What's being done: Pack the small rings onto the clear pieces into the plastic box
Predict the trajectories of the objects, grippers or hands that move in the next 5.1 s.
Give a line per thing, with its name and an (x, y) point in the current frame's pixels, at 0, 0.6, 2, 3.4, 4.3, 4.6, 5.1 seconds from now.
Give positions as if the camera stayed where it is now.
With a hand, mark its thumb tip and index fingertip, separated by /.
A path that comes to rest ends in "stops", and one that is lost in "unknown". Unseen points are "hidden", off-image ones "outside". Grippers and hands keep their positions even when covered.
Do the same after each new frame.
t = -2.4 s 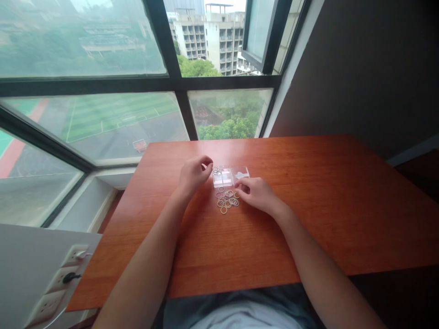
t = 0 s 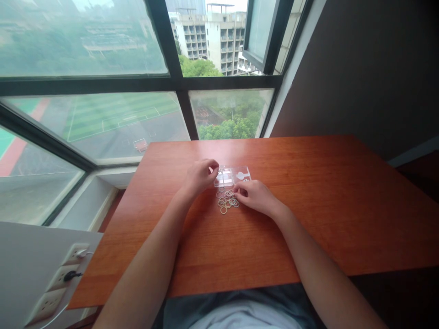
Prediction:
pale green ring: (233, 192) (239, 175) (213, 162) hidden hidden hidden hidden
pale green ring: hidden (232, 202) (232, 202) (231, 201) (242, 175) stops
left hand: (215, 171)/(218, 170) (222, 170)/(223, 170) (213, 162)/(211, 163) (213, 165)/(215, 165) (240, 177)/(239, 180) (242, 178)/(241, 181) (237, 179)/(240, 180)
right hand: (238, 195)/(235, 196) (242, 179)/(241, 179) (243, 180)/(242, 180) (234, 202)/(232, 202) (243, 179)/(241, 179) stops

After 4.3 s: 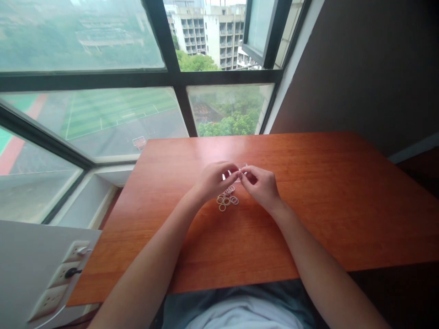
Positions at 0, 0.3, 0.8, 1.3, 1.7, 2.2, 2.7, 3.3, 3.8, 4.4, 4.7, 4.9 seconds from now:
pale green ring: (241, 172) (242, 172) (240, 172) (237, 171) (230, 168) (217, 160) hidden hidden hidden hidden hidden hidden
pale green ring: (235, 200) (235, 200) (235, 200) (235, 200) (235, 200) (235, 200) (235, 200) (232, 197) (234, 195) (236, 197) (234, 192) (237, 177)
left hand: (239, 174)/(238, 176) (241, 175)/(239, 177) (236, 176)/(239, 177) (233, 176)/(235, 176) (227, 172)/(228, 172) (213, 161)/(214, 162) stops
right hand: (242, 175)/(240, 176) (243, 175)/(242, 176) (241, 176)/(241, 177) (240, 176)/(240, 177) (241, 178)/(241, 179) (240, 177)/(240, 179) (240, 178)/(239, 179) (236, 199)/(235, 198) (235, 190)/(233, 191) (238, 196)/(237, 199) (238, 192)/(236, 194) (240, 181)/(238, 182)

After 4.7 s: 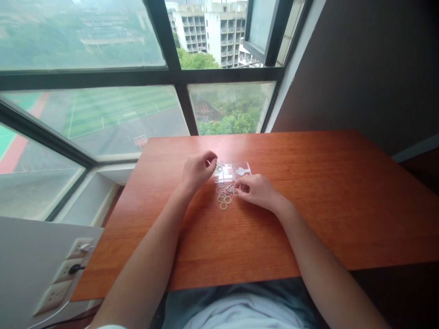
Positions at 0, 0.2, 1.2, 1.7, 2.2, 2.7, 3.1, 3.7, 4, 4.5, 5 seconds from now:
pale green ring: (235, 190) (239, 176) (244, 173) (242, 173) (239, 171) (215, 157) (219, 166) hidden hidden hidden hidden
pale green ring: hidden hidden hidden hidden hidden hidden hidden hidden (231, 192) (233, 186) (237, 171)
left hand: (216, 161)/(217, 161) (216, 161)/(218, 161) (244, 177)/(243, 178) (243, 175)/(241, 176) (237, 173)/(238, 173) (213, 158)/(212, 158) (214, 159)/(215, 157) (214, 159)/(216, 156) (213, 160)/(217, 155) (214, 160)/(217, 157) (230, 165)/(230, 169)
right hand: (239, 191)/(237, 193) (241, 180)/(239, 180) (246, 174)/(245, 174) (245, 174)/(243, 174) (242, 176)/(241, 175) (241, 178)/(240, 178) (240, 179)/(238, 179) (229, 190)/(228, 191) (236, 192)/(234, 195) (236, 189)/(233, 189) (241, 177)/(238, 178)

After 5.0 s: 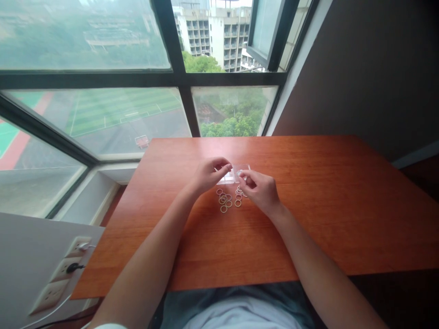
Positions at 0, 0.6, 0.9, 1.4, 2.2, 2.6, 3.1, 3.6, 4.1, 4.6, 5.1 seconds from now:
pale green ring: (239, 174) (241, 173) (239, 172) (221, 161) hidden hidden hidden hidden hidden hidden hidden
pink ring: hidden hidden hidden hidden hidden hidden hidden (234, 193) (238, 177) (241, 175) (224, 161)
left hand: (232, 167)/(231, 171) (244, 174)/(241, 175) (240, 173)/(239, 174) (220, 161)/(218, 161) (219, 163)/(219, 163) (218, 162)/(219, 163) (219, 163)/(220, 163) (219, 164)/(221, 164) (229, 170)/(230, 170) (242, 179)/(241, 181) (225, 161)/(223, 164)
right hand: (242, 179)/(239, 180) (242, 178)/(239, 177) (242, 178)/(238, 175) (242, 179)/(238, 176) (247, 179)/(248, 185) (241, 193)/(239, 194) (241, 196)/(237, 198) (237, 196)/(236, 199) (241, 181)/(239, 180) stops

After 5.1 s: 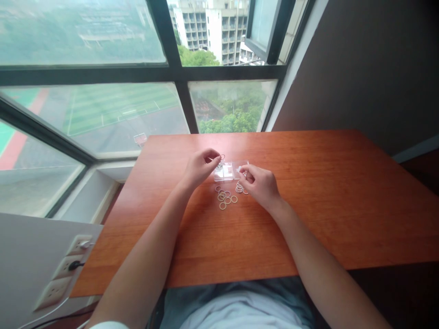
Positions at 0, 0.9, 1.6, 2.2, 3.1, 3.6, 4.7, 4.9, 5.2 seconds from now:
pink ring: (222, 157) (227, 166) hidden hidden hidden hidden hidden hidden hidden
pink ring: (218, 189) (218, 189) (225, 191) (232, 191) (234, 175) (237, 170) (226, 166) hidden hidden
left hand: (223, 158)/(221, 160) (219, 161)/(220, 161) (220, 162)/(221, 163) (220, 162)/(221, 163) (223, 163)/(226, 163) (238, 172)/(237, 170) (221, 161)/(222, 158) stops
right hand: (242, 175)/(240, 175) (230, 188)/(225, 186) (231, 195)/(228, 196) (238, 190)/(232, 192) (235, 182)/(233, 181) (241, 170)/(240, 173) (237, 176)/(237, 176) (236, 179)/(235, 180) (226, 195)/(224, 194)

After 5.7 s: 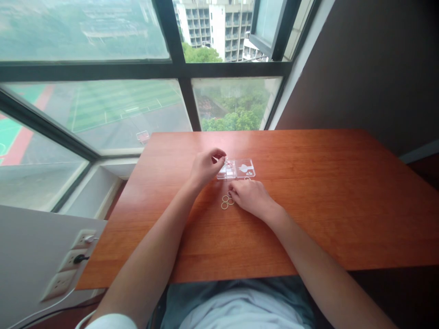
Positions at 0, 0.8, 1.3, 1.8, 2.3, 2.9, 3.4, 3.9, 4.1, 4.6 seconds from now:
pink ring: (230, 191) (238, 174) (240, 173) (239, 171) (226, 157) (229, 165) hidden hidden hidden hidden
left hand: (225, 159)/(226, 158) (225, 160)/(227, 159) (240, 169)/(239, 172) (239, 169)/(238, 171) (223, 157)/(222, 158) (225, 159)/(226, 157) stops
right hand: (232, 191)/(232, 191) (240, 177)/(239, 178) (244, 173)/(243, 173) (243, 173)/(242, 173) (239, 180)/(237, 180) (240, 181)/(237, 180) (240, 192)/(238, 194) stops

